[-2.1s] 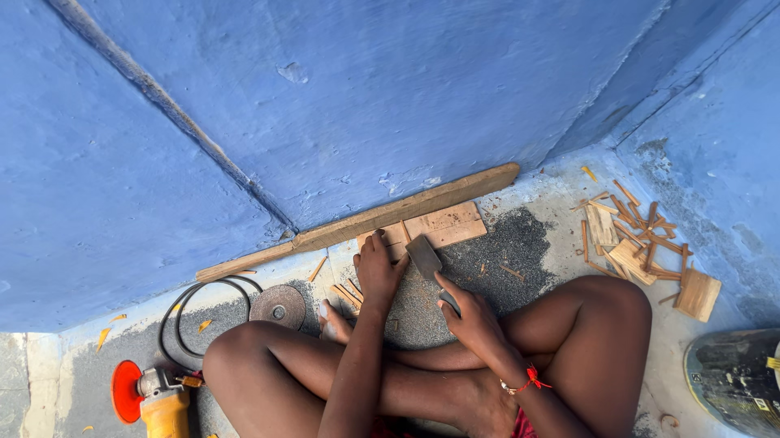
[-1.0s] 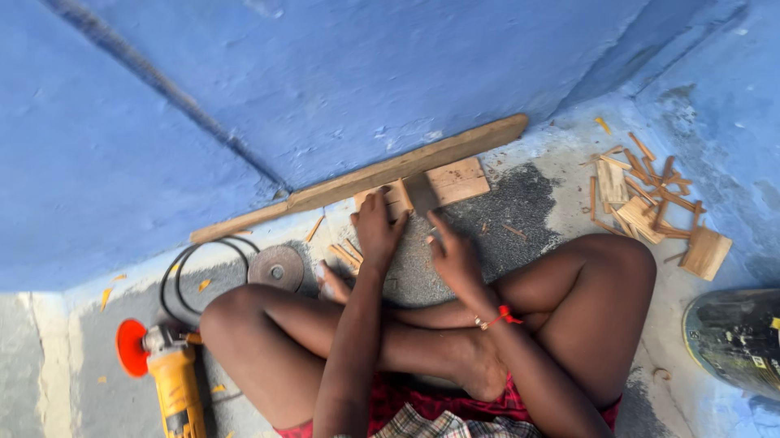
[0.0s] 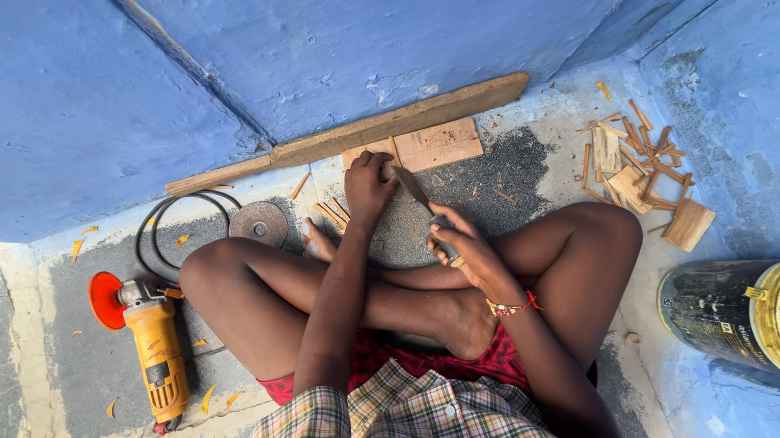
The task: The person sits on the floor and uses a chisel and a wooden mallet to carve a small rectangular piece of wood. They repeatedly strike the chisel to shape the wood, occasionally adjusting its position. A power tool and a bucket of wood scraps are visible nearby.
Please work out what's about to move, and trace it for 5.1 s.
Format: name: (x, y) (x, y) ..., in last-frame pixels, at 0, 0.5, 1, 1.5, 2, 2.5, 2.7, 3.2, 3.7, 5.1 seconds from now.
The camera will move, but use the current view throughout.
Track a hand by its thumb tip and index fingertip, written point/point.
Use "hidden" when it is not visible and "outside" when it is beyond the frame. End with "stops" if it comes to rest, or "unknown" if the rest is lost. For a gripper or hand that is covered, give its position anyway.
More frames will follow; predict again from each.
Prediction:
wide steel chisel with wooden handle: (428, 211) (425, 206) (412, 180) (420, 203) (425, 197) (425, 203) (423, 198) (419, 193) (419, 183) (446, 178)
right hand: (434, 228)/(429, 206) (427, 220)/(424, 200) (418, 196)/(415, 177) (431, 213)/(421, 200) (435, 216)/(430, 199) (434, 224)/(430, 205) (431, 222)/(428, 204) (421, 216)/(419, 195) (422, 208)/(422, 188) (446, 199)/(448, 178)

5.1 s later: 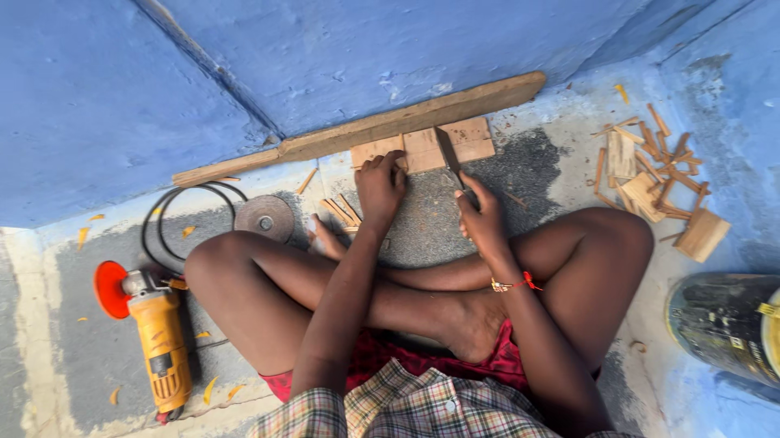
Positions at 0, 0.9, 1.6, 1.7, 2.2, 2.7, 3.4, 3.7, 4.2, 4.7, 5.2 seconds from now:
wide steel chisel with wooden handle: (456, 174) (451, 180) (432, 206) (433, 207) (424, 198) (424, 185) (432, 176) (465, 176) (433, 195) (432, 204) (428, 201)
left hand: (399, 172)/(401, 154) (401, 171)/(400, 160) (398, 171)/(392, 166) (399, 173)/(393, 169) (401, 167)/(391, 170) (404, 168)/(393, 172) (398, 171)/(395, 153) (399, 170)/(400, 155) (399, 169)/(398, 160) (399, 169)/(392, 167) (398, 167)/(389, 167)
right hand: (455, 196)/(458, 174) (450, 201)/(452, 180) (433, 227)/(432, 201) (435, 228)/(433, 200) (429, 217)/(429, 193) (429, 203)/(430, 181) (435, 200)/(437, 180) (463, 194)/(466, 175) (438, 215)/(436, 194) (436, 225)/(435, 203) (434, 217)/(432, 196)

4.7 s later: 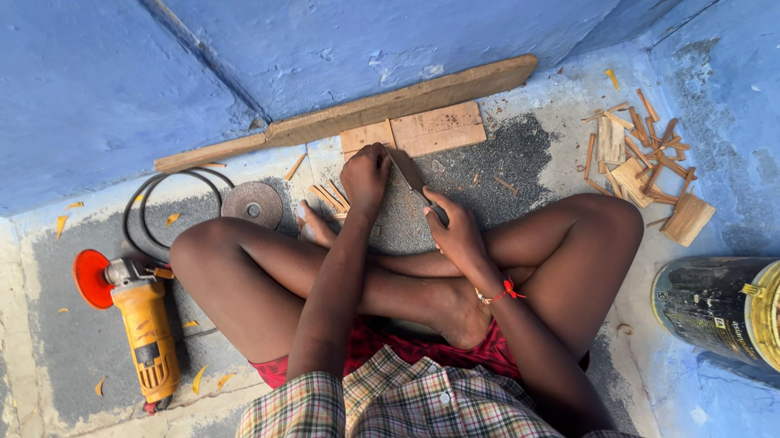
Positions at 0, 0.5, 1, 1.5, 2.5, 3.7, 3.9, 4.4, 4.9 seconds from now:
wide steel chisel with wooden handle: (422, 193) (419, 191) (415, 180) (418, 192) (406, 162) (420, 184) (416, 186) (404, 181) (396, 164)
right hand: (426, 214)/(425, 193) (424, 207)/(422, 185) (418, 196)/(418, 174) (423, 208)/(421, 187) (412, 181)/(413, 158) (426, 208)/(422, 180) (420, 210)/(418, 180) (409, 204)/(408, 185) (400, 179)/(399, 159)

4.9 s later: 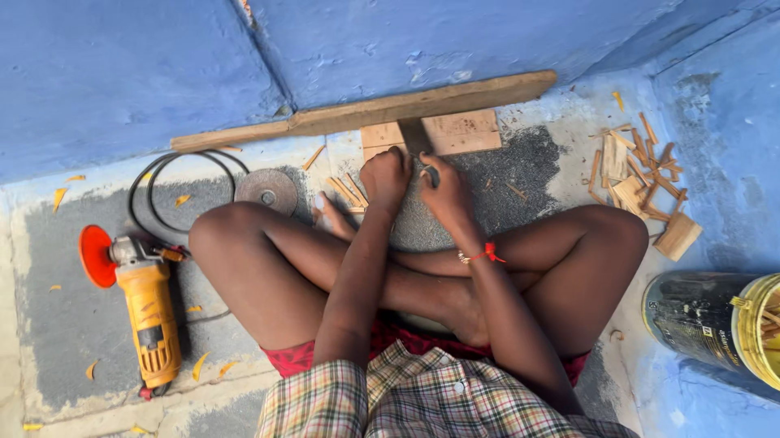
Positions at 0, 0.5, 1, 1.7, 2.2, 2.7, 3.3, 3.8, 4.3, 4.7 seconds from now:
wide steel chisel with wooden handle: (422, 159) (433, 167) (434, 158) (436, 163) (452, 168) (456, 169) (449, 171) (441, 189) (442, 170) (438, 160)
left hand: (410, 156)/(396, 161) (410, 155)/(396, 159) (408, 154)/(392, 159) (409, 156)/(398, 162) (411, 157)/(396, 162) (410, 160)/(407, 144) (417, 158)/(397, 142) (431, 197)/(435, 150) (429, 185)/(430, 144) (428, 166)/(433, 131)
right hand: (424, 174)/(424, 154) (433, 187)/(430, 167) (432, 168)/(432, 150) (437, 185)/(432, 169) (451, 184)/(452, 165) (456, 184)/(457, 165) (450, 191)/(449, 173) (444, 203)/(447, 185) (448, 186)/(450, 177) (443, 177)/(445, 167)

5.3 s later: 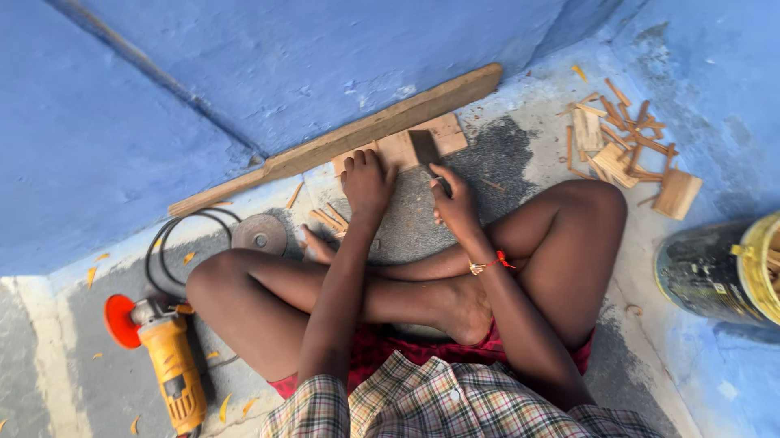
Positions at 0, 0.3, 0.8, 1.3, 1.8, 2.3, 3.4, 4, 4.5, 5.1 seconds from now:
wide steel chisel with wooden handle: (434, 169) (431, 171) (434, 164) (440, 165) (435, 162) (458, 165) (441, 170) (433, 177) (431, 175) (444, 147)
thin pale wooden stick: (378, 153) (363, 169) (350, 206) hidden hidden hidden hidden hidden hidden hidden
thin brown wooden stick: hidden hidden hidden hidden hidden (666, 161) (409, 146) (387, 161) (388, 164) (391, 169)
small bunch of shaved wooden sticks: (329, 219) (332, 217) (337, 213) (298, 195) (303, 210) stops
left hand: (394, 167)/(373, 161) (356, 176)/(353, 170) (340, 202)/(350, 192) (320, 220)/(319, 206) (537, 159)/(550, 148) (663, 185)/(671, 179) (408, 163)/(403, 157) (390, 170)/(382, 169) (405, 176)/(385, 158) (380, 170)/(381, 161)
right hand: (430, 183)/(428, 166) (426, 189)/(425, 167) (428, 188)/(426, 162) (428, 187)/(430, 164) (431, 208)/(434, 179) (442, 197)/(446, 160) (436, 202)/(434, 166) (425, 207)/(426, 174) (426, 206)/(425, 172) (453, 148)/(460, 141)

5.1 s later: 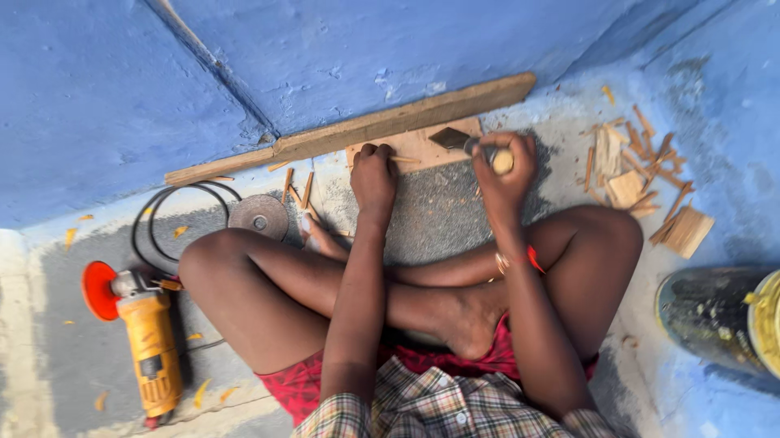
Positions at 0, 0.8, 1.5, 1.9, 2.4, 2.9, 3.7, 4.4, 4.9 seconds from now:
wide steel chisel with wooden handle: (468, 145) (485, 106) (433, 148) (490, 132) (432, 139) (432, 135) (434, 146) (434, 135) (437, 141)
thin brown wooden stick: (401, 159) (400, 157) (380, 154) (403, 156) (406, 161) (398, 154) stops
right hand: (476, 147)/(486, 141) (502, 79)/(513, 54) (431, 117)/(428, 118) (509, 97)/(512, 96) (420, 108)/(418, 113) (431, 101)/(426, 106) (433, 120)/(428, 125) (433, 105)/(428, 110) (442, 114)/(437, 116)

